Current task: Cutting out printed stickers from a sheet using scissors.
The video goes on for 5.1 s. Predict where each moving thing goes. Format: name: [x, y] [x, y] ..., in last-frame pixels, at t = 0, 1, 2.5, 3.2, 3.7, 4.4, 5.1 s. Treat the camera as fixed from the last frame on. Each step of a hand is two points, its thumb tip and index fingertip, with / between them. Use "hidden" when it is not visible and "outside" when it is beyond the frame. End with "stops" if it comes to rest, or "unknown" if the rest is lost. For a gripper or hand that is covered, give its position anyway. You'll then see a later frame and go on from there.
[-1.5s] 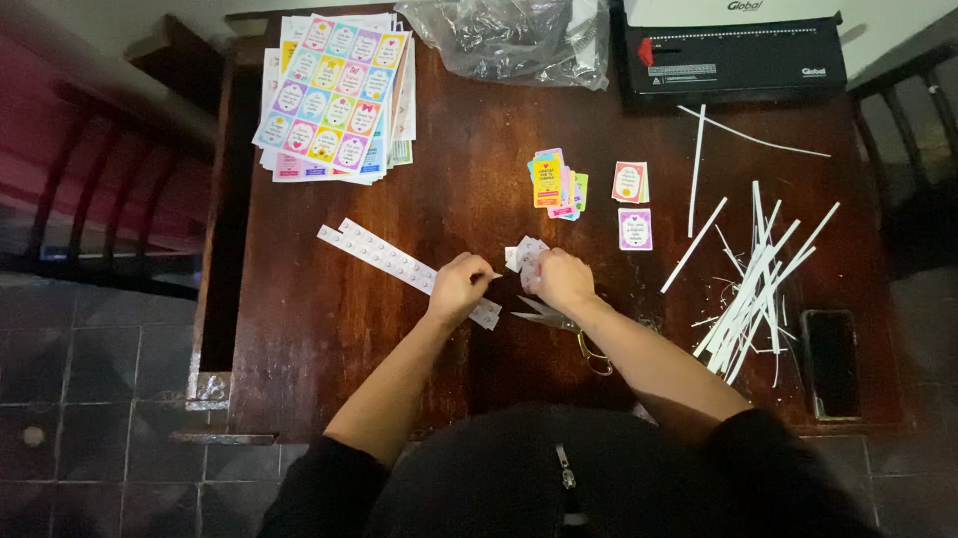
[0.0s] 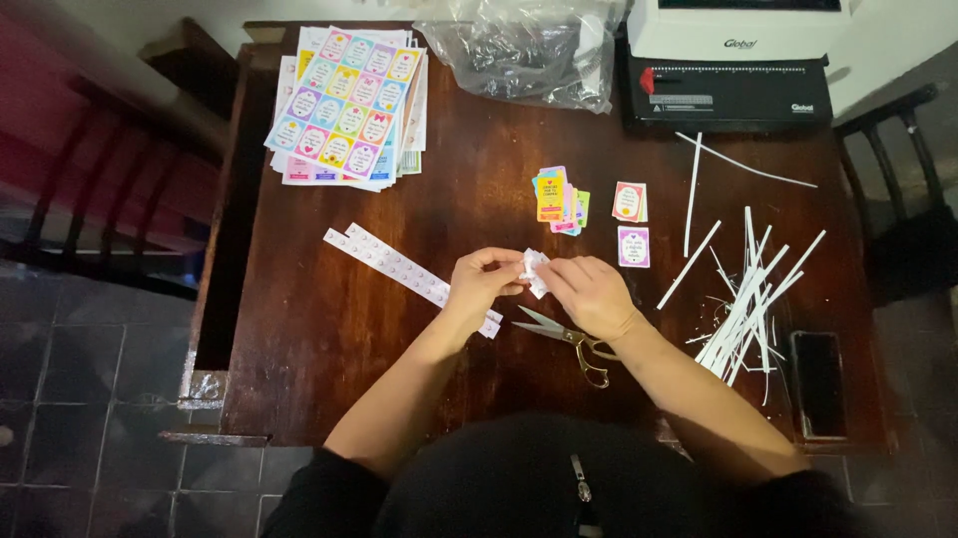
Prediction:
left hand: [519, 263]/[523, 259] [515, 275]/[521, 261] [481, 281]/[498, 289] [486, 250]/[515, 248] [477, 264]/[484, 269] [504, 287]/[510, 280] [510, 294]/[514, 277]
right hand: [558, 288]/[539, 264] [527, 276]/[534, 265] [541, 269]/[533, 249] [517, 269]/[531, 264] [541, 255]/[550, 244] [525, 276]/[530, 250] [518, 233]/[522, 231]

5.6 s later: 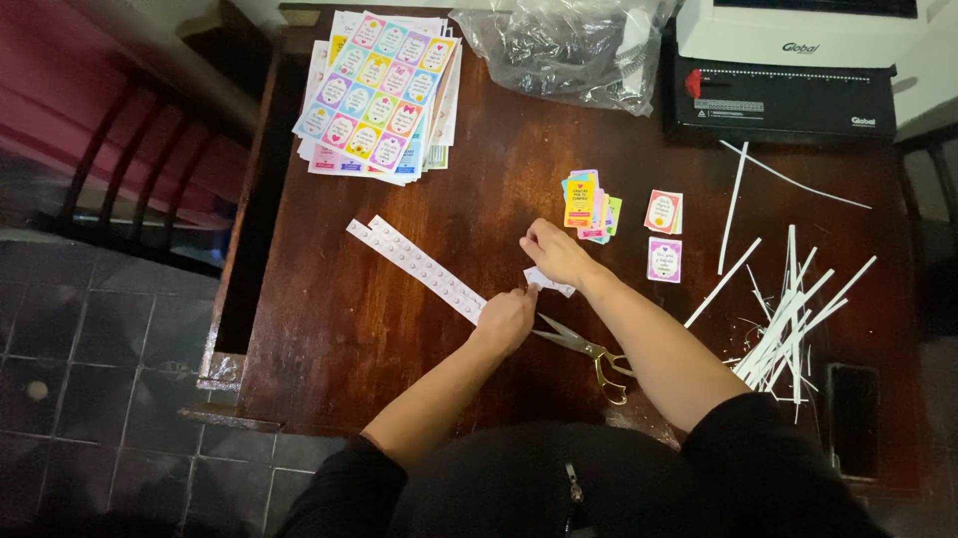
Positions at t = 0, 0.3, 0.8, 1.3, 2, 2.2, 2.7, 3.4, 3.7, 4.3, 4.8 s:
bunch of small white cut stickers: [546, 281] [547, 281] [519, 281] [558, 273] [556, 271] [554, 272] [558, 270] [562, 281] [555, 282] [556, 271] [531, 283]
left hand: [524, 303]/[531, 286] [525, 304]/[531, 288] [505, 275]/[521, 279] [535, 281]/[544, 277] [546, 293]/[553, 282] [538, 288]/[544, 276] [532, 293]/[535, 278] [533, 292]/[536, 274] [543, 299]/[544, 282] [538, 284]/[548, 275] [510, 254]/[544, 257]
right hand: [524, 239]/[534, 240] [522, 247]/[533, 245] [529, 272]/[534, 268] [578, 283]/[583, 262] [585, 278]/[593, 268] [602, 274]/[602, 268] [582, 246]/[578, 238] [602, 271]/[603, 268] [571, 273]/[570, 271] [559, 269]/[561, 262] [537, 285]/[531, 269]

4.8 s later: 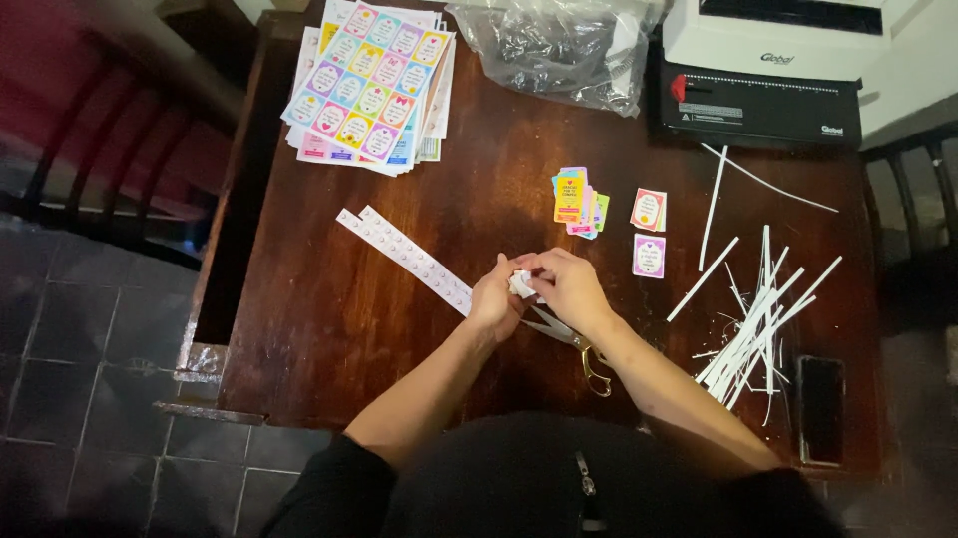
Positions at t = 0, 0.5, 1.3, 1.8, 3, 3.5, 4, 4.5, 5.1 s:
bunch of small white cut stickers: [522, 282] [519, 288] [515, 283] [495, 289] [511, 285] [512, 277] [512, 226] [495, 199] [505, 187]
left hand: [501, 253]/[534, 257] [501, 257]/[534, 259] [494, 253]/[531, 258] [500, 267]/[503, 270] [482, 249]/[511, 246] [487, 246]/[503, 238] [472, 242]/[474, 236] [437, 313]/[428, 299] [455, 332]/[452, 321]
right hand: [529, 284]/[523, 269] [529, 294]/[517, 276] [531, 288]/[529, 281] [546, 305]/[548, 279] [522, 300]/[509, 272] [523, 293]/[509, 266] [510, 234]/[506, 214] [500, 211]/[503, 183] [486, 323]/[493, 308]

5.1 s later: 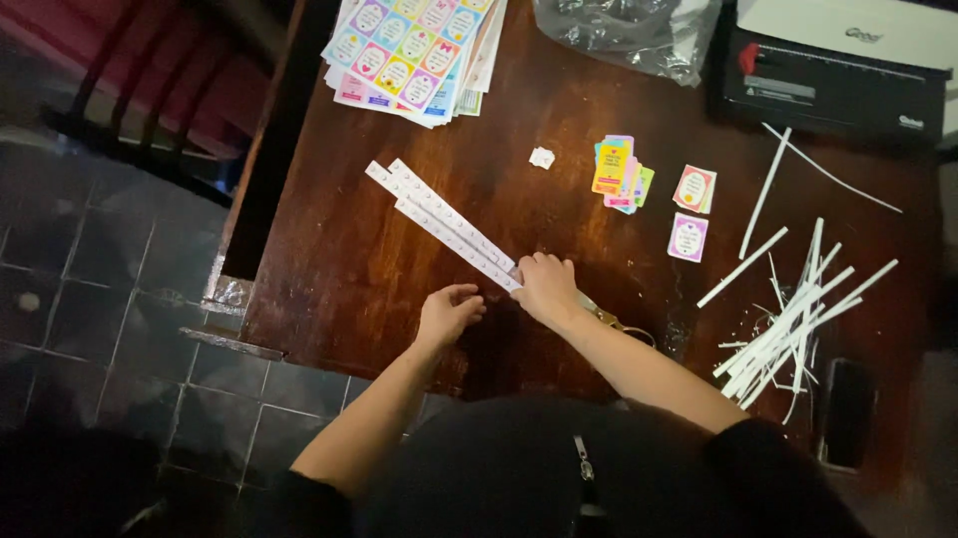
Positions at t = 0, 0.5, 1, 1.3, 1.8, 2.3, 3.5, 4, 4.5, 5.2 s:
white printed sticker strip: [457, 245] [466, 273] [439, 248] [469, 251] [480, 246] [504, 249] [504, 256] [488, 257] [500, 262] [505, 262]
gold-handled scissors: [606, 318] [606, 318] [606, 320] [623, 332] [596, 331] [587, 304] [584, 310] [574, 316] stops
left hand: [479, 300]/[476, 289] [520, 287]/[523, 282] [506, 243]/[507, 247] [535, 248]/[537, 248] [544, 240]/[546, 237] [565, 243]/[569, 240] [526, 251]/[524, 248] [520, 251]/[522, 247] [533, 258]/[543, 257] [536, 257]/[549, 257]
right hand: [511, 294]/[520, 280] [531, 299]/[537, 290] [627, 352]/[636, 339] [620, 379]/[647, 366] [594, 385]/[585, 363] [578, 333]/[577, 338] [575, 340]/[575, 352] stops

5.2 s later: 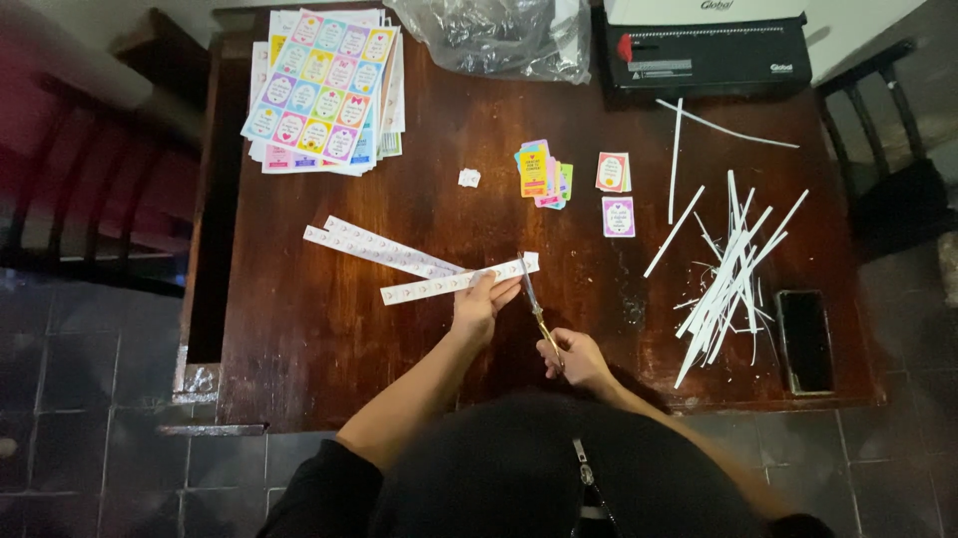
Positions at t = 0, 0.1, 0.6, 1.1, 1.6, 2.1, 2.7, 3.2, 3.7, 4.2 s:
left hand: [488, 271]/[501, 268] [489, 270]/[501, 269] [493, 262]/[502, 262] [508, 265]/[509, 266] [507, 265]/[508, 266] [485, 273]/[489, 272] [493, 269]/[502, 267] stops

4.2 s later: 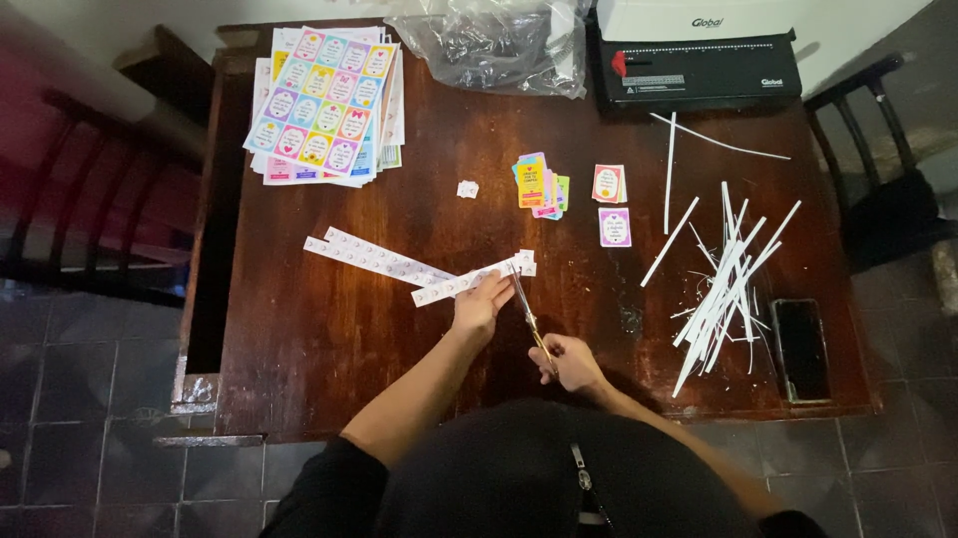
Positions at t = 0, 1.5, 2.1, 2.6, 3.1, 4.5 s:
white printed sticker strip: [467, 281] [472, 281] [480, 279] stops
left hand: [493, 271]/[502, 269] [504, 270]/[510, 268] [481, 279]/[485, 279] [485, 274]/[494, 271] [487, 275]/[500, 272] [485, 276]/[485, 278]

